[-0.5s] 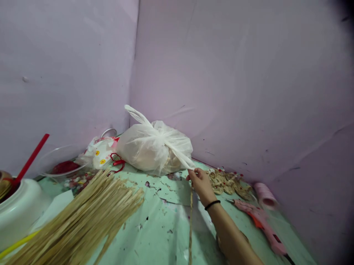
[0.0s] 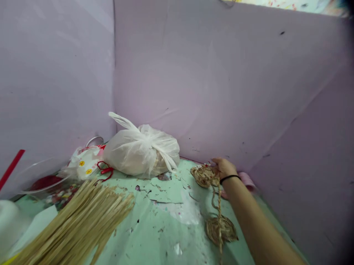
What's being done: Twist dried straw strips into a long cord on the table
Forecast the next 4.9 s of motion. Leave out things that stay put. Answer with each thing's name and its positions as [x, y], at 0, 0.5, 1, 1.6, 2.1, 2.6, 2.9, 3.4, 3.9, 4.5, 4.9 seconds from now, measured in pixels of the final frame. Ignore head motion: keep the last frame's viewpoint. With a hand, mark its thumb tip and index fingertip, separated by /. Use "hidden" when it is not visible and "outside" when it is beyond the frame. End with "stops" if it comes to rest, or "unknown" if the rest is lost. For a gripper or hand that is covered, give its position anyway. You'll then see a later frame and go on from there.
twisted straw cord: [220, 217] [141, 220] [171, 185] [172, 187] [173, 192] [174, 198] [176, 192] [178, 185] [180, 184] [179, 186] [181, 188]
right hand: [215, 158]/[218, 158] [172, 212]/[167, 210] [179, 182]/[174, 195] [186, 186]/[184, 187] [176, 190]/[178, 193] [177, 198]/[183, 203] [184, 190]/[185, 193] [183, 177]/[181, 180] [185, 184]/[182, 181] [187, 190]/[181, 181] [184, 201]/[180, 185]

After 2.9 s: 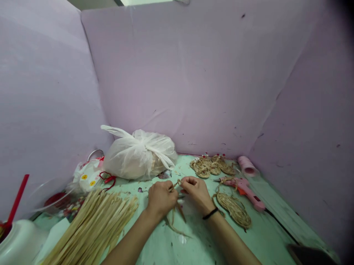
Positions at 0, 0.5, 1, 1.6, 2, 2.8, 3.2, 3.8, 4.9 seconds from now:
twisted straw cord: [175, 187] [179, 181] [180, 179] [180, 182] stops
left hand: [172, 190]/[172, 194] [176, 180]/[176, 180] [176, 187]/[177, 189] [176, 188]/[177, 191] [176, 188]/[176, 190] [180, 184]/[177, 186] [180, 188]/[179, 190] [179, 185]/[179, 188] [181, 189]/[176, 187]
right hand: [181, 184]/[183, 187] [182, 172]/[181, 176] [185, 178]/[183, 177] [187, 184]/[181, 176] [185, 194]/[180, 181] [180, 183]/[179, 186] [183, 186]/[181, 187] stops

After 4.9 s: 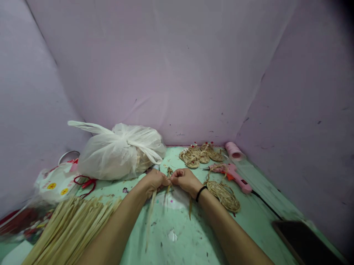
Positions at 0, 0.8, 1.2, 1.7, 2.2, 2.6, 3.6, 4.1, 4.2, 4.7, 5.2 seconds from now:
left hand: [170, 183]/[164, 182] [169, 186]/[170, 189] [173, 182]/[171, 184] [172, 180]/[172, 184] unknown
right hand: [171, 181]/[171, 181] [171, 182]/[172, 183] [172, 180]/[175, 182] [172, 181]/[172, 183] [174, 183]/[174, 183] [169, 184]/[171, 188] [171, 185]/[170, 184] [171, 186]/[171, 185] [170, 185]/[171, 185] [174, 186]/[171, 188] [170, 188]/[169, 192]

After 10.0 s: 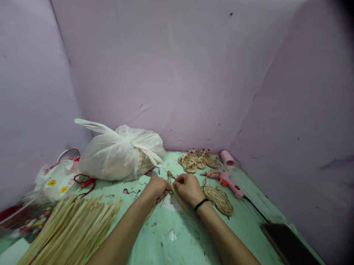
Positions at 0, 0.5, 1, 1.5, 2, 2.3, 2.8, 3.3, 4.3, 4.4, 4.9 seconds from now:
single dried straw strip: [188, 199] [189, 198] [187, 200] [184, 210] [180, 220] [187, 222] [186, 227] [184, 228] [168, 230] [159, 227] [143, 229]
left hand: [171, 188]/[168, 190] [171, 187]/[168, 189] [171, 190]/[169, 192] [168, 189]/[167, 190] [169, 184]/[167, 187] [172, 185]/[167, 190] [170, 188]/[171, 190] [169, 189]/[171, 192] [172, 187]/[171, 180] [171, 191]/[173, 186] [173, 187]/[173, 191]
right hand: [176, 183]/[175, 185] [174, 185]/[175, 188] [176, 190]/[175, 191] [171, 188]/[172, 186] [168, 186]/[171, 185] [168, 187]/[175, 188] [170, 186]/[174, 189] [169, 184]/[173, 188] [174, 184]/[175, 185] [173, 186]/[174, 186] [173, 189]/[173, 188]

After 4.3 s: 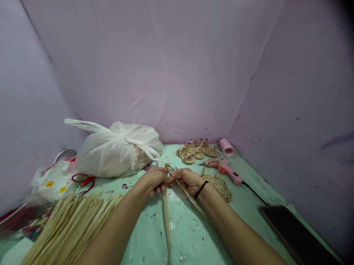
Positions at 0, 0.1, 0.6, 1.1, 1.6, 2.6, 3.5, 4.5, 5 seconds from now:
single dried straw strip: [166, 219] [158, 217] [142, 220] [141, 217] [140, 214] [145, 217] [155, 222] [156, 224] [147, 223]
left hand: [168, 179]/[168, 173] [168, 183]/[171, 178] [171, 179]/[170, 182] [165, 182]/[164, 184] [167, 180]/[164, 182] [165, 184]/[165, 184] [164, 188]/[162, 190] [166, 182]/[162, 185] [166, 181]/[162, 183]
right hand: [171, 176]/[172, 177] [170, 178]/[171, 177] [170, 181]/[170, 180] [174, 182]/[173, 184] [168, 188]/[168, 190] [169, 180]/[171, 181] stops

